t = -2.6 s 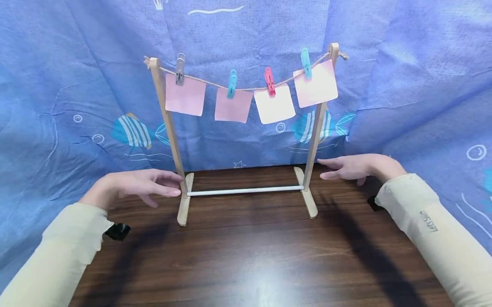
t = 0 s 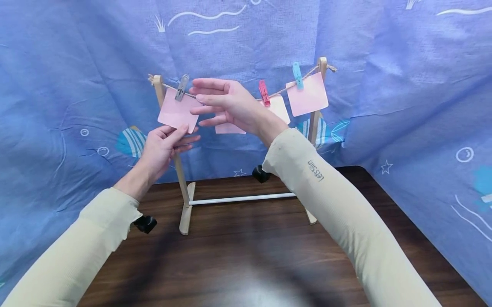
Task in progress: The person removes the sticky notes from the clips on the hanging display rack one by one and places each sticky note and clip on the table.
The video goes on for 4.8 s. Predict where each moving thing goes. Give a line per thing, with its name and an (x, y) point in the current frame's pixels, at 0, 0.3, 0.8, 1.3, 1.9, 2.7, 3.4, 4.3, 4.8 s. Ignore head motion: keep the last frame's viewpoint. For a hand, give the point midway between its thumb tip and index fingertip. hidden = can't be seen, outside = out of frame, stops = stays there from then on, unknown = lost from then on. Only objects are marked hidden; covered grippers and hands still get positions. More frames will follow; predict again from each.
pink sticky note: (178, 110) (178, 110) (174, 114) (172, 113) (170, 111) (169, 113) (169, 112) (169, 112) (175, 116)
gray clothespin: (182, 88) (182, 88) (179, 93) (179, 93) (180, 92) (181, 94) (180, 95) (186, 89) (202, 91)
left hand: (189, 126) (187, 125) (187, 131) (184, 130) (172, 118) (170, 121) (169, 119) (168, 120) (173, 122)
right hand: (195, 89) (192, 91) (182, 94) (177, 83) (178, 84) (180, 91) (182, 89) (191, 84) (209, 86)

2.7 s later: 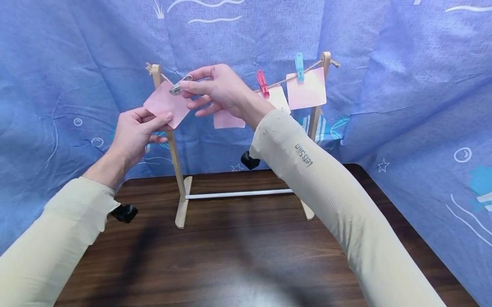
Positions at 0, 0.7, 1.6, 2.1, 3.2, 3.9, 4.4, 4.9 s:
pink sticky note: (168, 105) (168, 103) (168, 103) (174, 108) (203, 165) (205, 187) (207, 204) (204, 211)
gray clothespin: (181, 85) (180, 86) (186, 80) (203, 82) (265, 165) (287, 188) (292, 195) (292, 201)
left hand: (169, 113) (168, 111) (167, 112) (171, 114) (200, 167) (204, 188) (202, 198) (199, 206)
right hand: (179, 82) (181, 80) (192, 75) (210, 77) (273, 165) (293, 186) (297, 194) (297, 200)

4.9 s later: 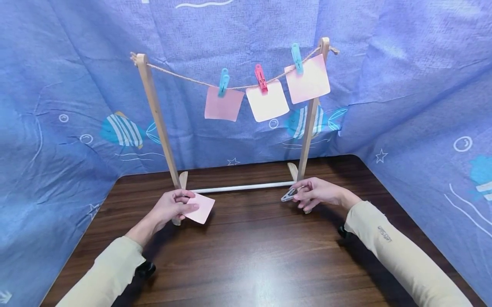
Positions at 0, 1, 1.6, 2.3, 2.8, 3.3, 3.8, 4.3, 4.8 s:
left hand: (195, 204) (193, 207) (191, 207) (191, 207) (192, 200) (199, 193) (209, 172) (210, 143) (202, 114)
right hand: (294, 194) (294, 196) (293, 196) (292, 194) (293, 189) (288, 176) (278, 165) (265, 151) (260, 113)

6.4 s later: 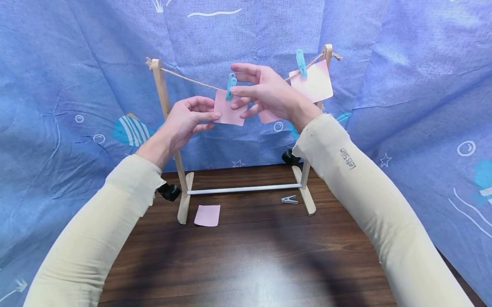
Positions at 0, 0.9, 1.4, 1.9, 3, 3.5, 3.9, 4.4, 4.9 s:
pink sticky note: (231, 108) (229, 108) (229, 106) (230, 108) (231, 104) (232, 102) (232, 109) (228, 122) (230, 134)
blue clothespin: (231, 86) (231, 89) (233, 88) (235, 90) (237, 85) (242, 78) (246, 80) (249, 100) (260, 126)
left hand: (218, 108) (216, 108) (218, 108) (217, 110) (216, 106) (215, 105) (215, 110) (211, 123) (213, 134)
right hand: (230, 77) (227, 81) (233, 83) (236, 86) (240, 80) (248, 73) (252, 77) (256, 97) (267, 124)

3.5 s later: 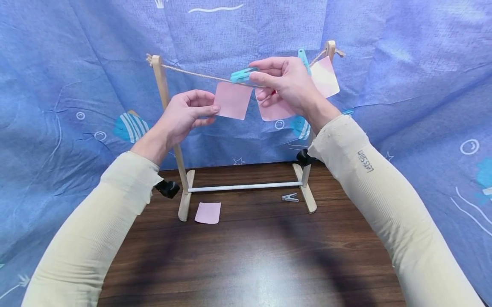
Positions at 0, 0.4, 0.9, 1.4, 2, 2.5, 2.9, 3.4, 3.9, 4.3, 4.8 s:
pink sticky note: (233, 100) (233, 106) (229, 120) (231, 131) (233, 148) (233, 166) (232, 176) (234, 185) (237, 198) (240, 208) (238, 210)
blue clothespin: (243, 75) (248, 77) (250, 97) (261, 124) (269, 140) (271, 158) (274, 166) (275, 176) (275, 183) (275, 188) (275, 195)
left hand: (217, 103) (216, 108) (212, 121) (214, 132) (215, 149) (216, 168) (218, 177) (219, 185) (223, 196) (227, 201) (227, 202)
right hand: (249, 70) (254, 74) (257, 94) (268, 121) (276, 139) (278, 156) (280, 164) (280, 174) (279, 183) (279, 188) (279, 194)

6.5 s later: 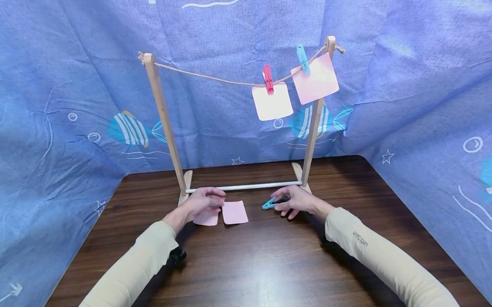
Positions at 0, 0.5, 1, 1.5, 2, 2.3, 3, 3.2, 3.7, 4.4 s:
left hand: (223, 200) (223, 200) (223, 198) (224, 198) (224, 196) (227, 194) (232, 176) (233, 168) (241, 149) (250, 112)
right hand: (273, 203) (274, 204) (275, 201) (277, 199) (277, 196) (278, 193) (280, 183) (280, 179) (280, 167) (285, 123)

